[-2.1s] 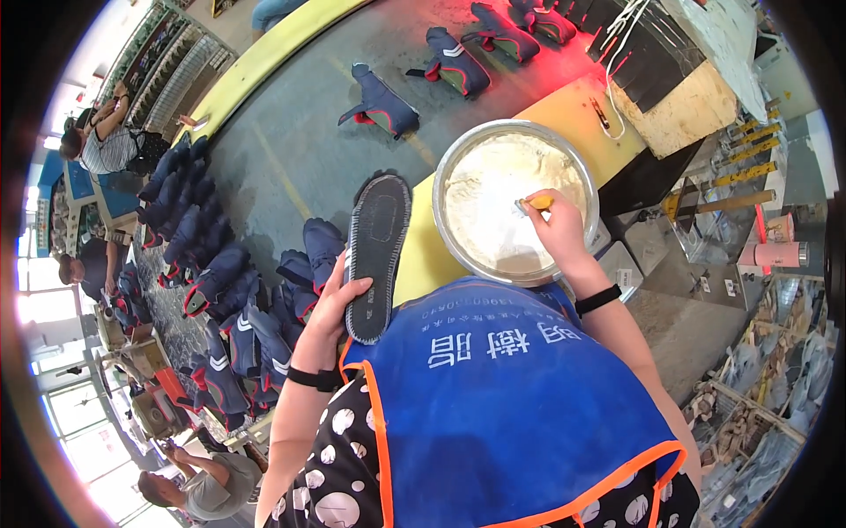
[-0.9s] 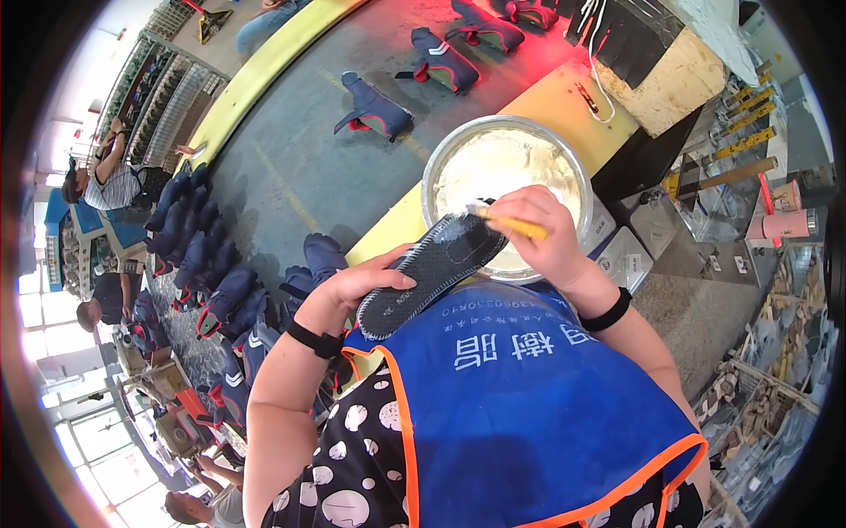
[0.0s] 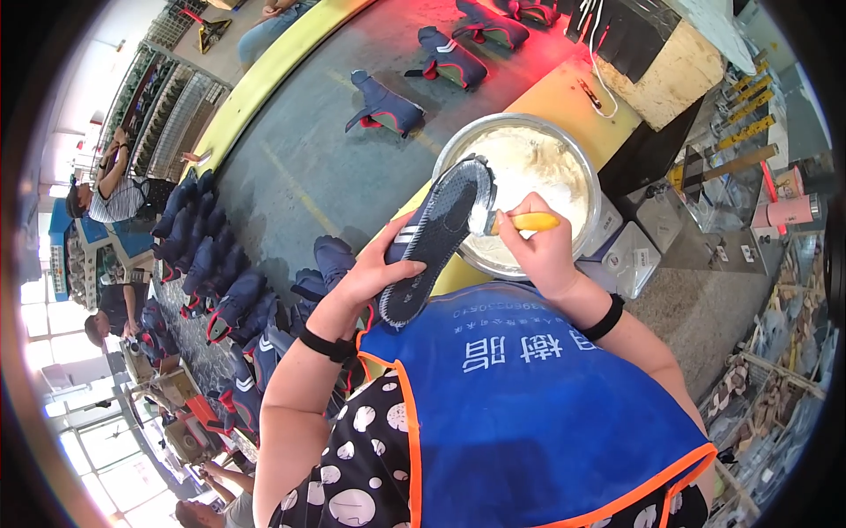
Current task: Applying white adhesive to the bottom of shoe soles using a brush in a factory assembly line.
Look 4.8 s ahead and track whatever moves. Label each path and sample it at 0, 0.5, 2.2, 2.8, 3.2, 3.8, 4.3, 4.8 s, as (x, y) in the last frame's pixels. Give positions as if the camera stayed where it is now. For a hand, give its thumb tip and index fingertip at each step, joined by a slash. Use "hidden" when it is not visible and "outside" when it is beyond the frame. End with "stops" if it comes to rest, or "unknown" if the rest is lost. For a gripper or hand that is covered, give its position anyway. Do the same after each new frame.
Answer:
yellow-handled brush: (516, 222) (548, 163) (550, 197) (583, 198) (615, 201) (567, 157) (614, 181) (629, 208)
navy shoe with red trim: (435, 240) (455, 244) (421, 240) (346, 186) (360, 141) (351, 137) (360, 132) (382, 137)
left hand: (422, 269)/(421, 217) (433, 280)/(435, 215) (408, 284)/(404, 225) (357, 199)/(327, 185) (376, 145)/(340, 149) (339, 226)/(337, 223) (364, 125)/(340, 130) (369, 107)/(341, 112)
right hand: (500, 217)/(515, 226) (534, 162)/(550, 168) (540, 197)/(544, 198) (589, 187)/(581, 191) (620, 195)/(614, 192) (564, 153)/(558, 152) (617, 175)/(614, 175) (629, 198)/(628, 201)

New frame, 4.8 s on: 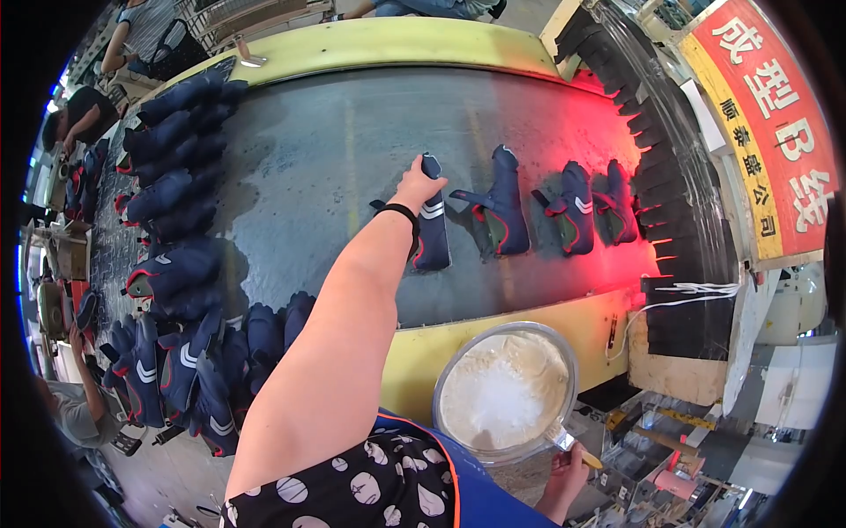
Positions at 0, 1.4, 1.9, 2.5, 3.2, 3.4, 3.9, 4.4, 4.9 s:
yellow-handled brush: (574, 449) (577, 426) (555, 399) (538, 412) (553, 432) (534, 418) (539, 460) (549, 444) (552, 447)
navy shoe with red trim: (430, 215) (470, 217) stops
navy shoe with red trim: (299, 317) (299, 317) (311, 334) (368, 356) (329, 344) (338, 352) (416, 399) (430, 423) (424, 422)
left hand: (445, 181)/(416, 155) (384, 317)/(383, 315) (324, 370)/(289, 342) (359, 389)/(349, 348) (324, 365)/(332, 354) (327, 379)/(342, 370) (410, 431)/(423, 395) (428, 452)/(433, 421) (412, 456)/(430, 419)
right hand: (580, 444)/(577, 442) (580, 422)/(578, 416) (561, 398)/(559, 388) (535, 409)/(535, 405) (540, 425)/(545, 422) (527, 415)/(532, 412) (529, 454)/(540, 452) (538, 446)/(544, 443) (542, 444)/(550, 443)

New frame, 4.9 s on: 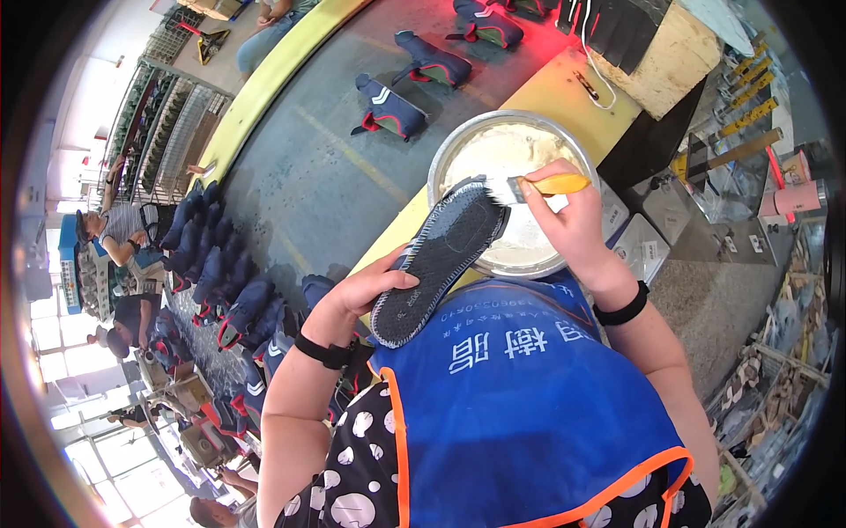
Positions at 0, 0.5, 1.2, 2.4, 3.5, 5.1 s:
yellow-handled brush: (542, 186) (539, 179) (542, 156) (524, 173) (600, 175) (487, 155)
navy shoe with red trim: (439, 261) (442, 251) (451, 249) (441, 270) (360, 172) (379, 125)
navy shoe with red trim: (246, 309) (246, 309) (246, 309) (246, 309) (246, 309) (259, 259)
left hand: (414, 282)/(436, 252) (417, 281)/(427, 235) (427, 284)/(429, 224) (411, 280)/(445, 258) (363, 172)/(346, 178) (273, 269)/(251, 256)
right hand: (527, 191)/(532, 182) (522, 175)/(534, 179) (525, 156)/(540, 161) (511, 183)/(518, 179) (597, 168)/(590, 162) (502, 143)/(497, 152)

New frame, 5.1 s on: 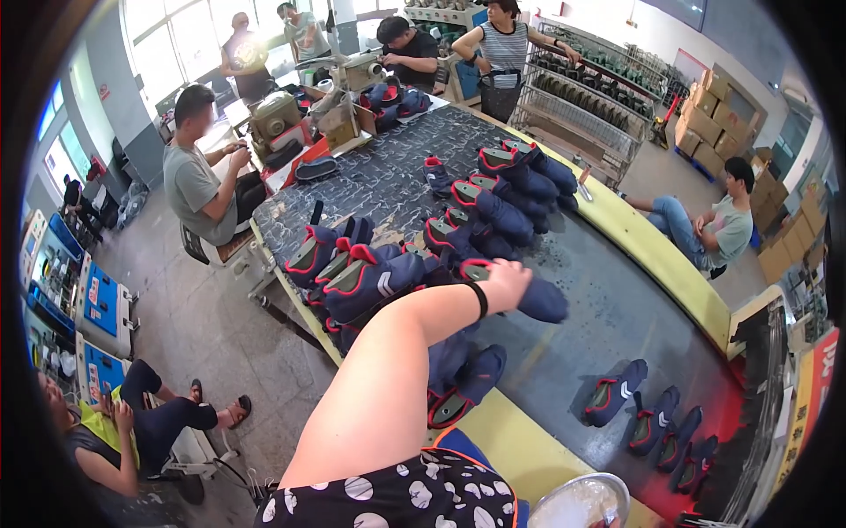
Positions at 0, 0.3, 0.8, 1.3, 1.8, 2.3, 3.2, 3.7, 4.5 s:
yellow-handled brush: (609, 512) outside outside outside outside outside outside outside (591, 524)
navy shoe with red trim: (521, 290) (581, 388) (518, 437) (519, 428) (520, 447) (538, 496) (537, 500) (540, 498) (535, 504)
left hand: (505, 300)/(518, 272) (573, 406)/(573, 389) (540, 413)/(537, 396) (491, 449)/(516, 406) (510, 450)/(516, 437) (532, 497)/(546, 480) (532, 494)/(536, 489) (526, 492)/(542, 480) (531, 494)/(533, 488)
right hand: (619, 522)/(611, 517) outside outside outside outside outside outside outside (591, 515)/(591, 521)

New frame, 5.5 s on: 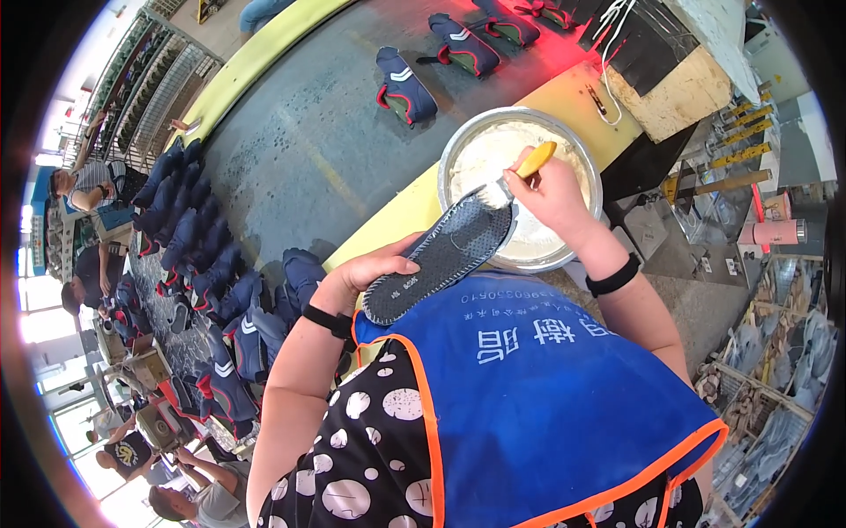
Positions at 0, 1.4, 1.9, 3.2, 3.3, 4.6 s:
yellow-handled brush: (517, 173) (587, 171) (535, 140) (568, 180) (572, 182) (547, 189)
navy shoe with red trim: (440, 255) (379, 104) stops
navy shoe with red trim: hidden (216, 275) (221, 273) (387, 245) (391, 249) (386, 236)
left hand: (417, 268)/(440, 241) (382, 162)/(358, 161) (214, 254)/(213, 256) (348, 245)/(354, 242) (350, 247)/(356, 244) (378, 266)/(362, 228)
right hand: (509, 182)/(515, 181) (578, 163)/(581, 171) (531, 136)/(534, 145) (556, 173)/(564, 180) (560, 175)/(567, 182) (539, 192)/(546, 188)

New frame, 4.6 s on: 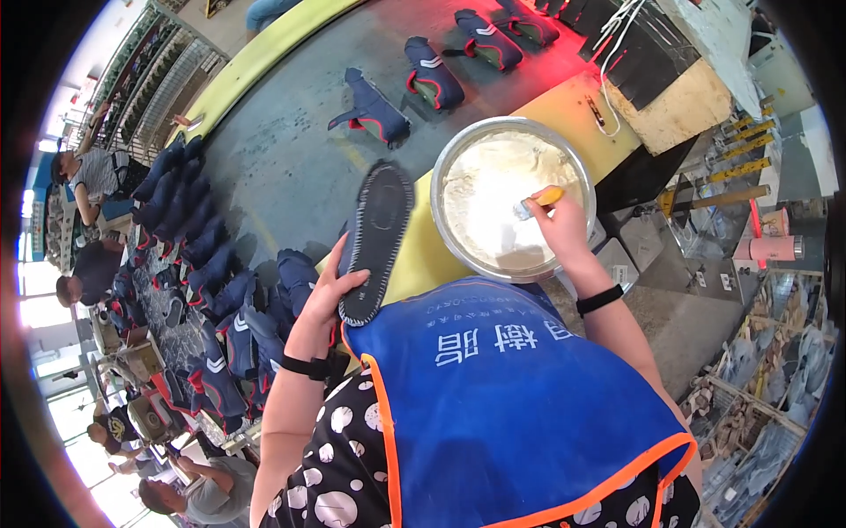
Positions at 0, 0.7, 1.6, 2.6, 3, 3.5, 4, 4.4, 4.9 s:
yellow-handled brush: (538, 201) (515, 235) (545, 203) (538, 220) (566, 181) (541, 207) (528, 185) (446, 204) (430, 192)
navy shoe with red trim: (375, 243) (445, 254) (445, 257) (456, 230) (455, 251) (447, 248) (438, 252) (417, 272) (409, 261)
left hand: (367, 272)/(354, 234) (426, 271)/(437, 237) (412, 288)/(422, 235) (434, 270)/(425, 205) (425, 284)/(433, 223) (419, 278)/(431, 229) (413, 281)/(421, 231) (405, 279)/(427, 247) (388, 271)/(414, 245)
right hand: (531, 203)/(537, 200) (510, 241)/(507, 230) (532, 204)/(540, 206) (525, 214)/(534, 224) (545, 170)/(554, 173) (529, 199)/(541, 210) (509, 188)/(521, 194) (431, 205)/(445, 205) (426, 209)/(426, 199)

